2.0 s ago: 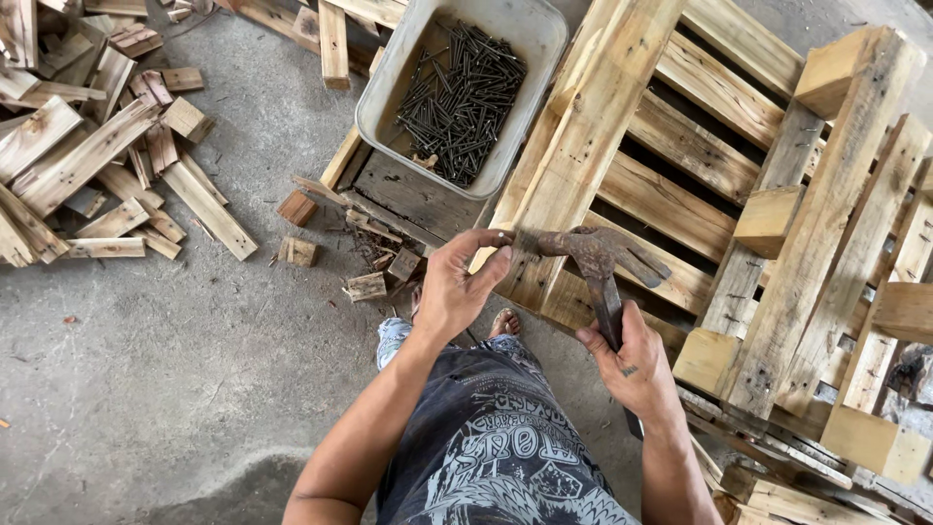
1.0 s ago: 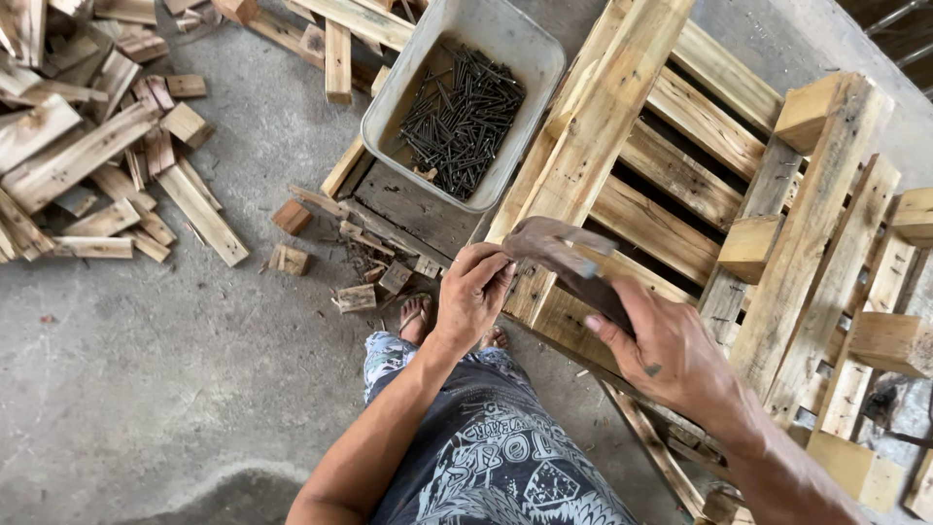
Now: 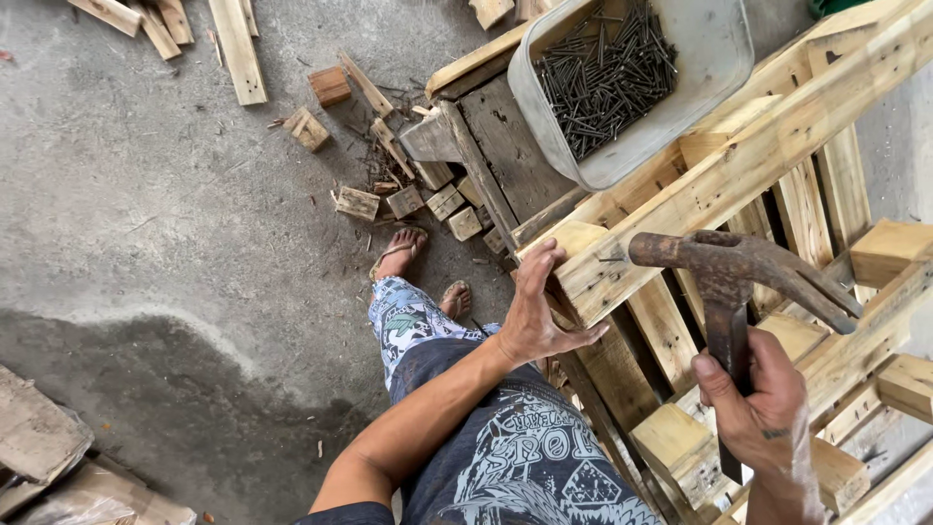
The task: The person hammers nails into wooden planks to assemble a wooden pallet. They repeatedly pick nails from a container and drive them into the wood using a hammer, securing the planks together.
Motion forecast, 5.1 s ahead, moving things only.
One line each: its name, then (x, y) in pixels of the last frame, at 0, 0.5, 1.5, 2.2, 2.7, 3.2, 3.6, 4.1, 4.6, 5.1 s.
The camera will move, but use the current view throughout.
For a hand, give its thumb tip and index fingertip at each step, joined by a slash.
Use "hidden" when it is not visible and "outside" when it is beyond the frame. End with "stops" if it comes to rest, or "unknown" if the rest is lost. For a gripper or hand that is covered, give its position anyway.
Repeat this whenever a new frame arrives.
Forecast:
rusty claw hammer: (726, 314) (718, 308) (726, 306) (890, 352) (770, 307) (748, 311) (705, 349) (704, 348) (853, 344) (711, 290)
left hand: (602, 331)/(555, 264) (592, 317)/(558, 252) (597, 322)/(563, 258) (595, 319)/(563, 256) (604, 322)/(568, 255) (596, 294)/(572, 254) (589, 288)/(572, 257) stops
right hand: (700, 362)/(715, 346) (695, 357)/(705, 341) (717, 359)/(740, 332) (816, 407)/(829, 384) (737, 360)/(748, 349) (719, 359)/(722, 341) (685, 378)/(685, 375) (677, 379)/(678, 378) (809, 389)/(818, 378) (744, 357)/(751, 344)

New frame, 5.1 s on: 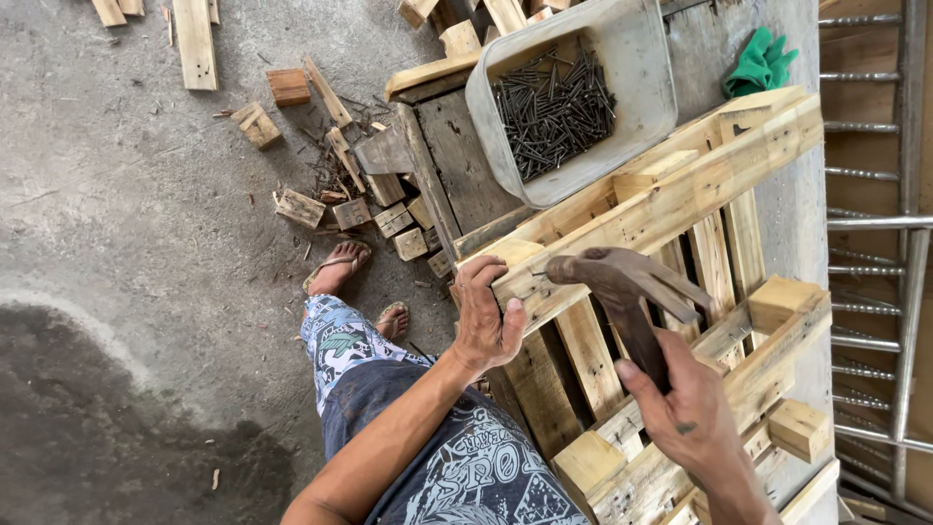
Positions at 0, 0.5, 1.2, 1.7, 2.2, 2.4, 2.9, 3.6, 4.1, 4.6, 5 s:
rusty claw hammer: (627, 316) (643, 311) (611, 377) (632, 363) (637, 311) (868, 318) (660, 317) (915, 389) (855, 442) (849, 455) (862, 349)
left hand: (515, 299)/(503, 269) (515, 297)/(506, 271) (516, 300)/(502, 270) (520, 302)/(506, 269) (520, 300)/(506, 271) (519, 297)/(508, 270) (527, 300)/(503, 266) (526, 310)/(509, 274) (525, 310)/(506, 274) (538, 334)/(506, 279) (539, 340)/(507, 282)
right hand: (651, 380)/(658, 370) (656, 360)/(666, 351) (577, 376)/(576, 375) (605, 377)/(602, 380) (665, 364)/(667, 364) (810, 388)/(784, 369) (653, 363)/(653, 370) (803, 386)/(784, 368) (850, 406)/(823, 377) (931, 455)/(881, 410) (801, 425)/(766, 405)

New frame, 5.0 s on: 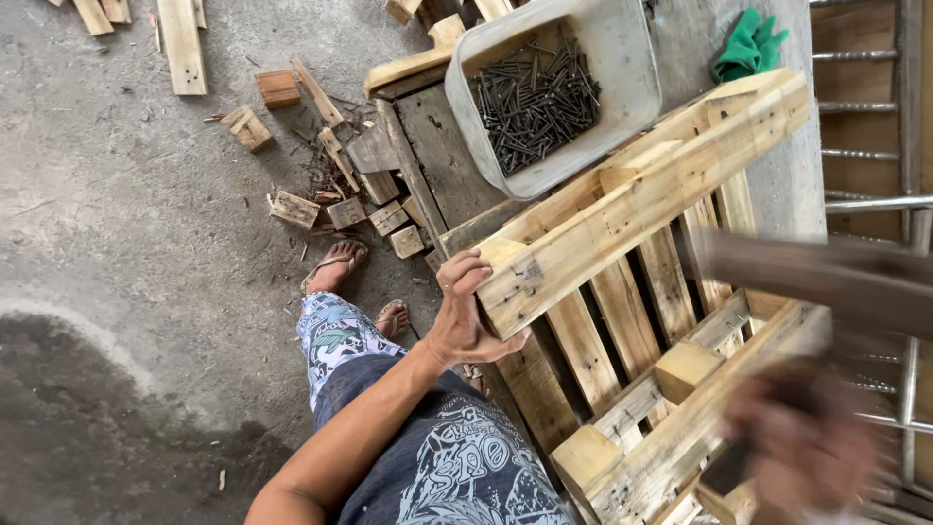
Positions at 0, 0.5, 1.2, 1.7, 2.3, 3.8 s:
rusty claw hammer: (845, 328) (867, 322) (709, 336) (768, 407) (576, 299) (677, 252)
left hand: (524, 330)/(488, 272) (526, 332)/(491, 271) (525, 326)/(492, 267) (523, 327)/(488, 266) (510, 319)/(474, 254) (483, 143)/(480, 131)
right hand: (785, 407)/(751, 388) (798, 405)/(771, 374) (639, 367)/(649, 357) (674, 389)/(677, 369) (560, 338)/(574, 335) (672, 254)/(660, 257)

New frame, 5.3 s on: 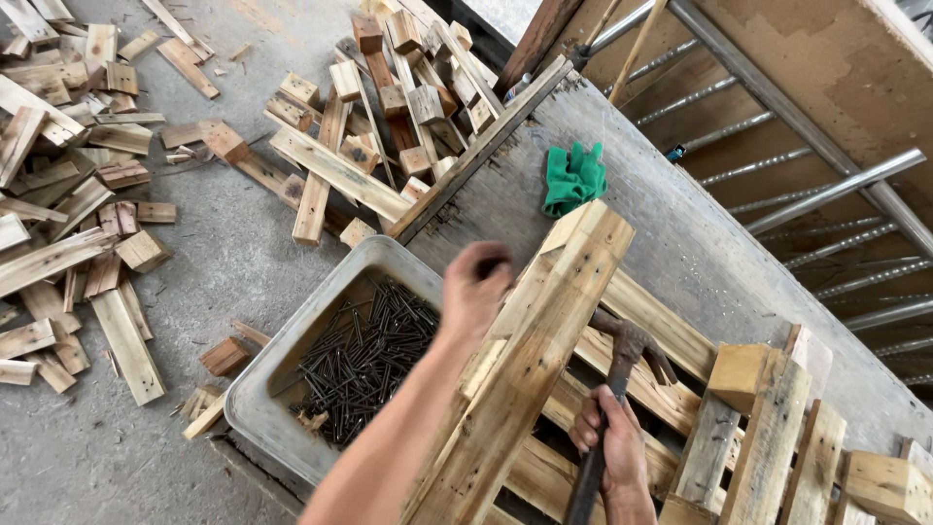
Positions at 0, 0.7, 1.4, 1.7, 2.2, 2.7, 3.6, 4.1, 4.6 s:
rusty claw hammer: (618, 379) (624, 367) (623, 192) (630, 196) (652, 194) (651, 197) (611, 334) (680, 380) (661, 382)
dark metal nail: hidden hidden hidden hidden (542, 191) (581, 211) (571, 227) (540, 204) (572, 213)
left hand: (508, 270)/(510, 251) (594, 241)/(578, 231) (590, 249)/(575, 239) (592, 248)/(578, 236) (553, 188)/(549, 179) (580, 210)/(576, 204) (573, 224)/(571, 218) (546, 196)/(540, 189) (580, 210)/(578, 201)
right hand: (609, 390)/(595, 396) (616, 383)/(607, 393) (595, 208)/(609, 196) (603, 213)/(622, 207) (619, 219)/(637, 212) (617, 221)/(638, 216) (598, 336)/(594, 345) (660, 389)/(658, 391) (634, 398)/(636, 397)

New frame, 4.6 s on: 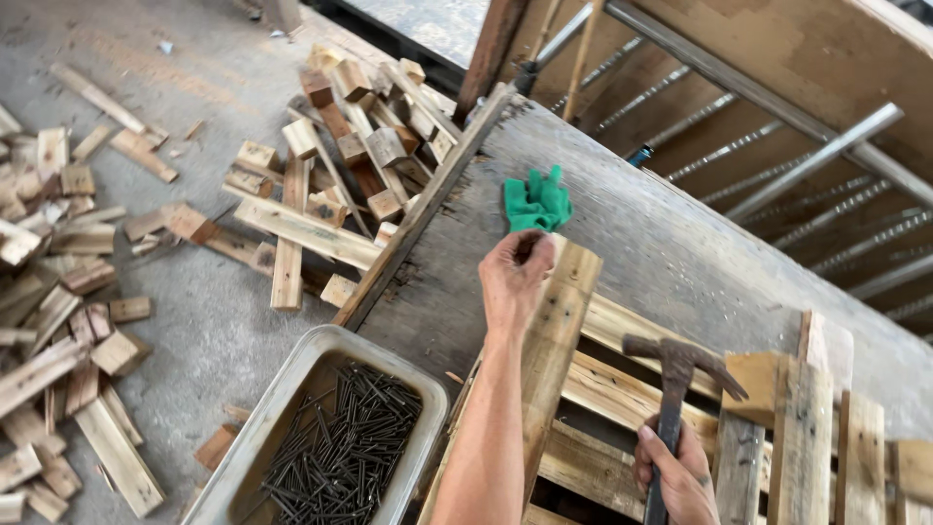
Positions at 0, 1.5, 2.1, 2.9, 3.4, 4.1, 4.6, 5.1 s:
rusty claw hammer: (671, 408) (696, 291) (641, 264) (650, 335) (904, 325) (723, 256) (913, 285) outside
dark metal nail: (536, 248) hidden (560, 257) (560, 257) (560, 257) hidden hidden hidden
left hand: (544, 244)/(540, 234) (586, 341)/(526, 278) (595, 341)/(533, 281) (584, 337)/(538, 285) (593, 338)/(534, 281) (585, 337)/(533, 284) stops
right hand: (645, 431)/(648, 428) (683, 328)/(690, 327) (641, 304)/(655, 302) (641, 340)/(632, 347) (821, 270)/(815, 289) (670, 289)/(688, 277) (757, 270)/(772, 243) (867, 273)/(902, 236)

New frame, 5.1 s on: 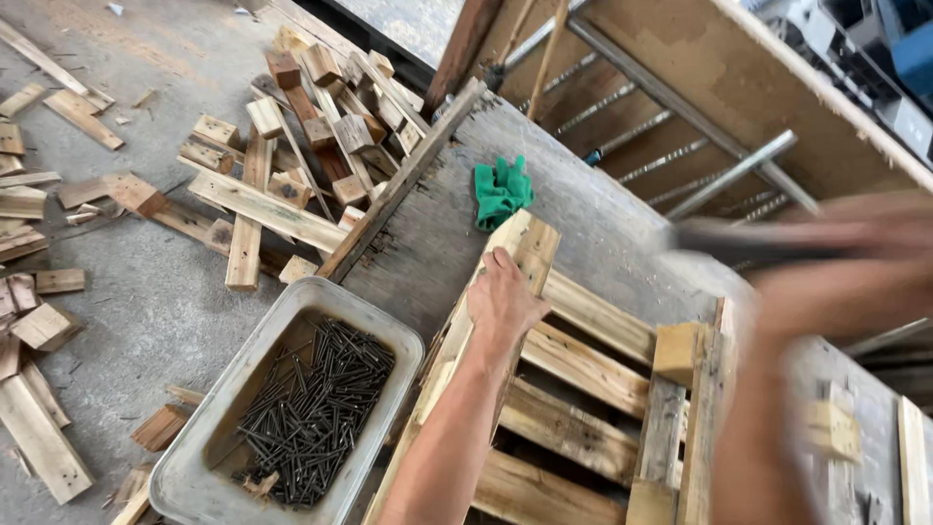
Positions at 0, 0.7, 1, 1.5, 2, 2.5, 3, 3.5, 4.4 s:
rusty claw hammer: (816, 241) (599, 274) (877, 276) (597, 367) (567, 459) (552, 465) (540, 468) (588, 413) (917, 410)
dark metal nail: hidden hidden hidden hidden hidden (308, 341) (510, 237) (529, 248) (525, 253)
left hand: (543, 303)/(499, 262) (543, 302)/(499, 261) (543, 301)/(497, 262) (540, 286)/(497, 242) (320, 349)/(320, 341) (316, 344)/(316, 324) (532, 238)/(528, 229) (544, 243)/(543, 235) (505, 344)/(454, 281)
right hand: (748, 227)/(772, 204) (582, 294)/(595, 290) (898, 258)/(917, 242) (578, 400)/(586, 407) (540, 476)/(545, 491) (525, 485)/(530, 496) (517, 491)/(517, 498) (566, 449)/(567, 450) (741, 323)/(753, 312)

